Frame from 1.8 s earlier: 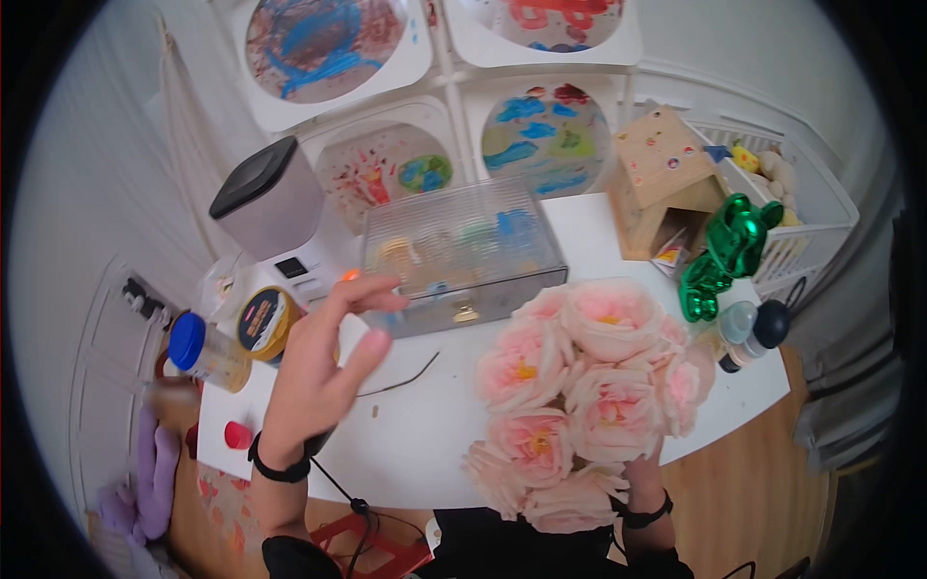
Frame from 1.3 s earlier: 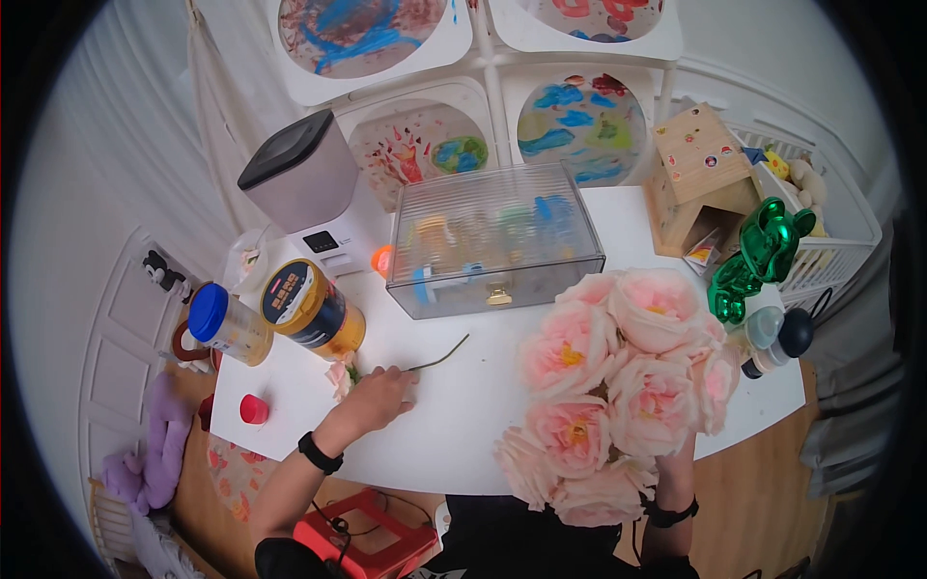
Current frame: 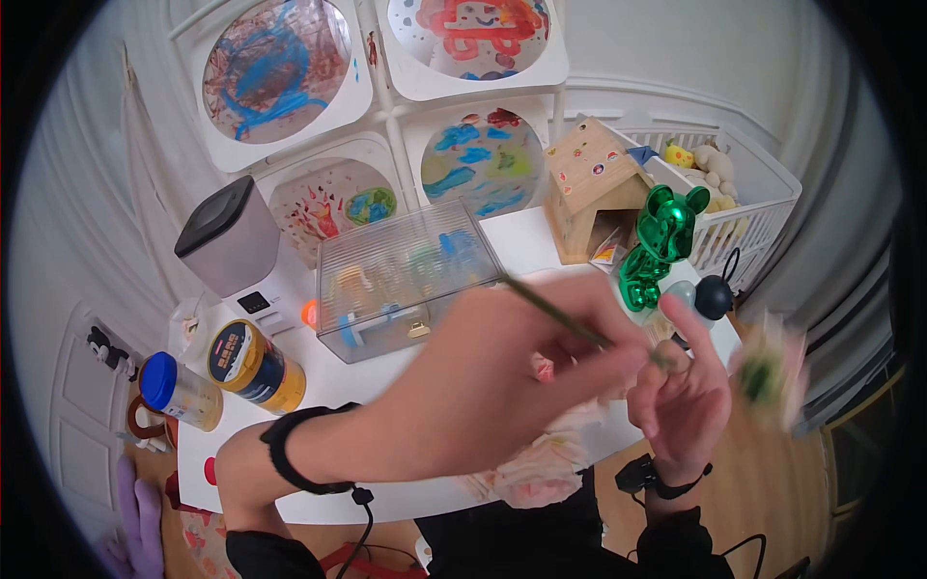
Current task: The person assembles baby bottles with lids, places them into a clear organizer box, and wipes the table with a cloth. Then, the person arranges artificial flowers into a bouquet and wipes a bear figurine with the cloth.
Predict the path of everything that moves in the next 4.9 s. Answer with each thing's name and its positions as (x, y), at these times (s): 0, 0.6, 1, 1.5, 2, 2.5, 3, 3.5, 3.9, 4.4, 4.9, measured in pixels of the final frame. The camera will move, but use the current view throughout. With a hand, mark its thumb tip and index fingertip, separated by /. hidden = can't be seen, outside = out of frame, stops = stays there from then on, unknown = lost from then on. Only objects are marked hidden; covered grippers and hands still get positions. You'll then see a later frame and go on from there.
bouquet of pink artificial roses: (539, 441) (503, 389) hidden hidden hidden (533, 372) (534, 384) (540, 383) stops
single pink artificial rose: (760, 373) (768, 424) (732, 440) (667, 462) (619, 421) (600, 416) hidden hidden hidden hidden hidden
left hand: (610, 358)/(617, 332) (448, 439)/(460, 407) unknown
right hand: (716, 369)/(660, 337) (696, 413)/(700, 412) (639, 430)/(648, 415) (579, 420)/(587, 395) (587, 413)/(579, 386) (544, 424)/(564, 389) (549, 428)/(561, 386) (602, 425)/(603, 386) (581, 328)/(554, 282) (559, 336)/(545, 313) (533, 433)/(519, 411)

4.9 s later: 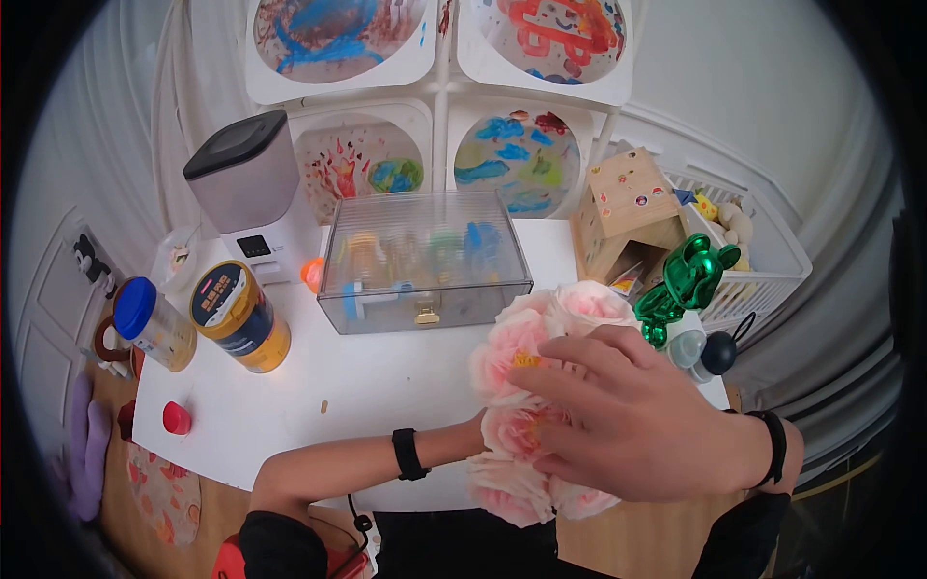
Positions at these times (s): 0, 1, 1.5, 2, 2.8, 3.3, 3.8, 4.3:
bouquet of pink artificial roses: (547, 398) (557, 393) (561, 397) (542, 411) (519, 420) (529, 417) (537, 422) (541, 416)
left hand: (540, 451)/(563, 421) (547, 438)/(564, 420) (555, 437)/(573, 416) (533, 440)/(554, 420) (479, 460)/(504, 444) (487, 456)/(512, 439) (503, 446)/(527, 424) (510, 435)/(531, 412)
right hand: (560, 459)/(556, 435) (562, 464)/(572, 450) (599, 476)/(596, 441) (602, 420)/(586, 369) (599, 337)/(588, 350) (647, 318)/(626, 280) (582, 279)/(576, 277) (556, 296)/(575, 306)

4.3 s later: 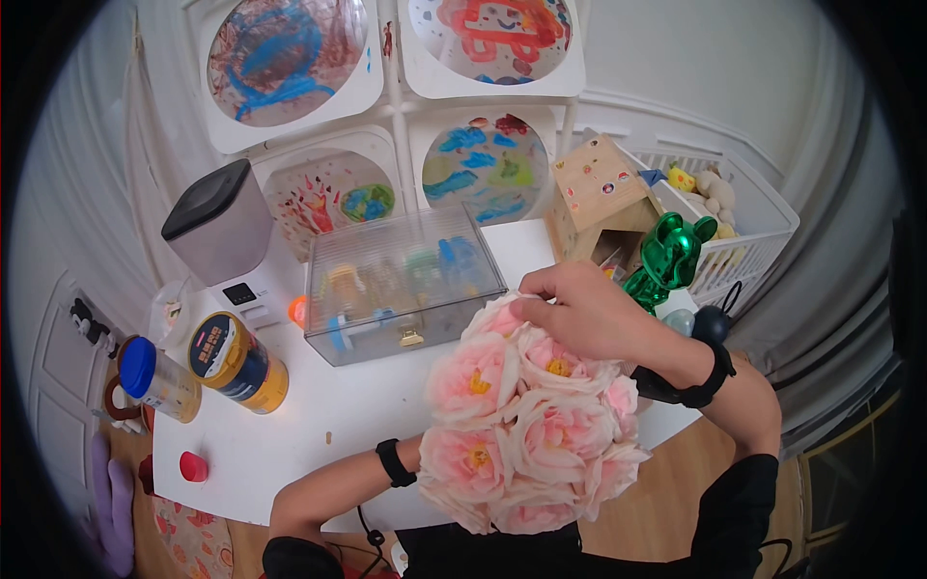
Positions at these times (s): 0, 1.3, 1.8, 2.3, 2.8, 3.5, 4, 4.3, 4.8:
bouquet of pink artificial roses: (532, 420) (523, 420) (523, 415) (510, 411) (516, 413) (526, 407) (523, 390) (521, 395) (524, 419)
left hand: (502, 443)/(522, 417) (495, 444)/(515, 417) (488, 444)/(509, 417) (494, 438)/(514, 412) (485, 437)/(504, 411) (490, 427)/(503, 397) (462, 437)/(476, 403) (465, 424)/(479, 390) (418, 363)/(463, 354)
right hand: (518, 306)/(541, 311) (524, 439)/(491, 374) (639, 391)/(634, 359) (617, 426)/(617, 391) (625, 441)/(640, 421) (590, 435)/(598, 410) (523, 453)/(522, 424) (530, 439)/(532, 408) (525, 418)/(529, 385)

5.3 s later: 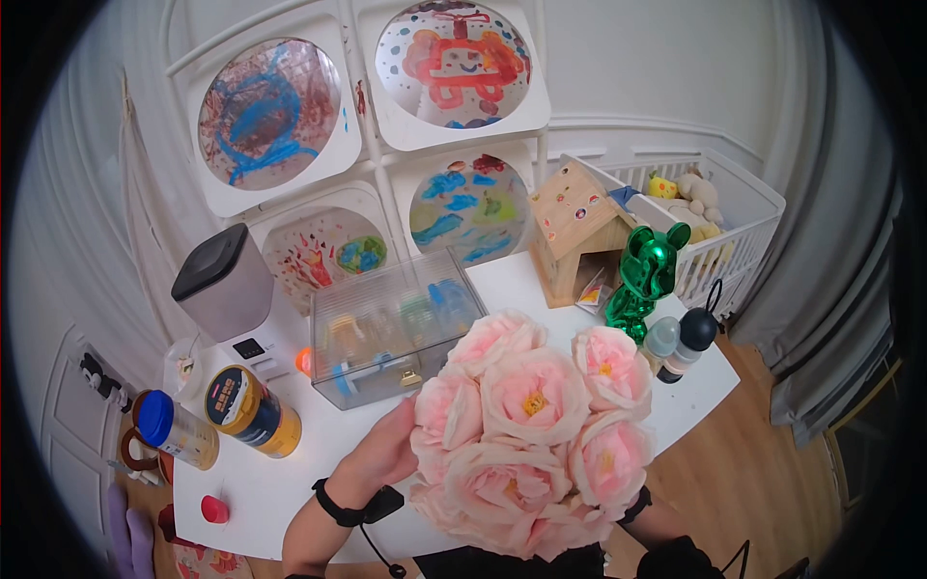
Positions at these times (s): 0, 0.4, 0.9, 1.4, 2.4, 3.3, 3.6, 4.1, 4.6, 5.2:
bouquet of pink artificial roses: (529, 437) (550, 433) (575, 402) (571, 387) (579, 276) (528, 255) stops
beige ribbed cloth: (548, 388) (548, 388) (548, 388) (548, 388) (548, 388) (548, 388) (548, 388) (572, 381) (495, 438) (352, 488)
small clear glass vase: hidden hidden hidden hidden (554, 344) (530, 326) (523, 320) stops
left hand: (416, 399)/(455, 384) (460, 464)/(476, 363) (498, 537)/(505, 441) (456, 411)/(452, 335) (450, 477)/(460, 423) unknown
right hand: (538, 430)/(540, 400) (540, 388)/(544, 355) (551, 389)/(557, 361) (553, 376)/(560, 350) (543, 345)/(551, 320) (505, 304)/(524, 289) (537, 338)/(551, 328) (708, 342)/(724, 320) (649, 273)/(676, 219) (633, 266)/(657, 224)

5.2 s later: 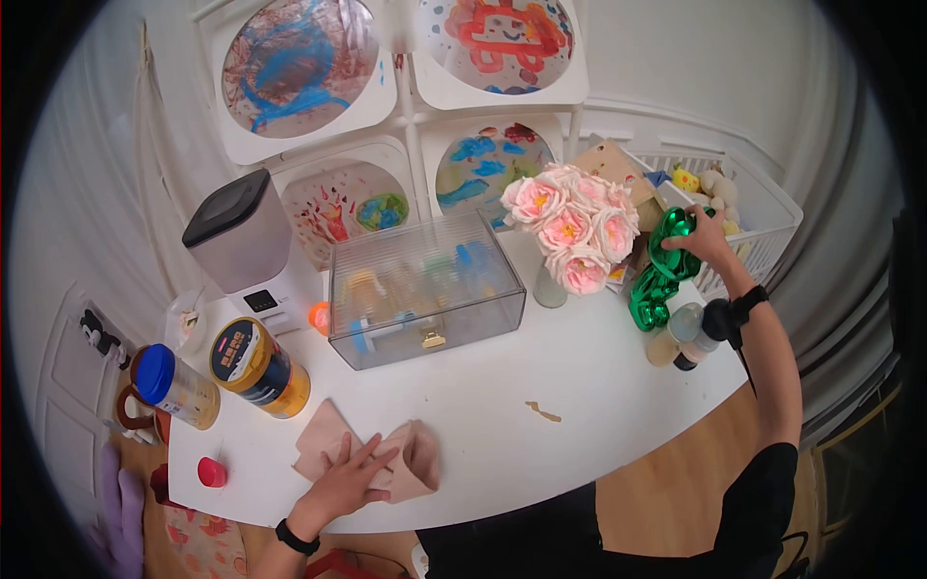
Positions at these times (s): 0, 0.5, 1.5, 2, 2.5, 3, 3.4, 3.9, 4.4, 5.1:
beige ribbed cloth: (369, 455) (351, 467) (329, 398) (499, 383) (506, 452) (487, 463) (478, 464) (472, 456) (429, 465) (582, 351)
shiny green bear figurine: (665, 268) (663, 271) (512, 450) (486, 472) (562, 382) (568, 388) (560, 388) (534, 373) (497, 372) (492, 392)
left hand: (392, 501)/(395, 455) (382, 503)/(374, 441) (333, 432)/(350, 397) (479, 424)/(496, 383) (489, 483)/(489, 414) (444, 429)/(444, 391) (442, 405)/(449, 391) (492, 442)/(498, 399) (380, 420)/(393, 399) (511, 333)/(509, 267)
right hand: (665, 249)/(689, 212) (670, 243)/(694, 212) (555, 469)/(528, 376) (526, 428)/(526, 333) (554, 410)/(586, 326) (588, 420)/(633, 319) (569, 420)/(614, 326) (526, 398)/(555, 319) (492, 406)/(501, 314) (519, 393)/(554, 314)

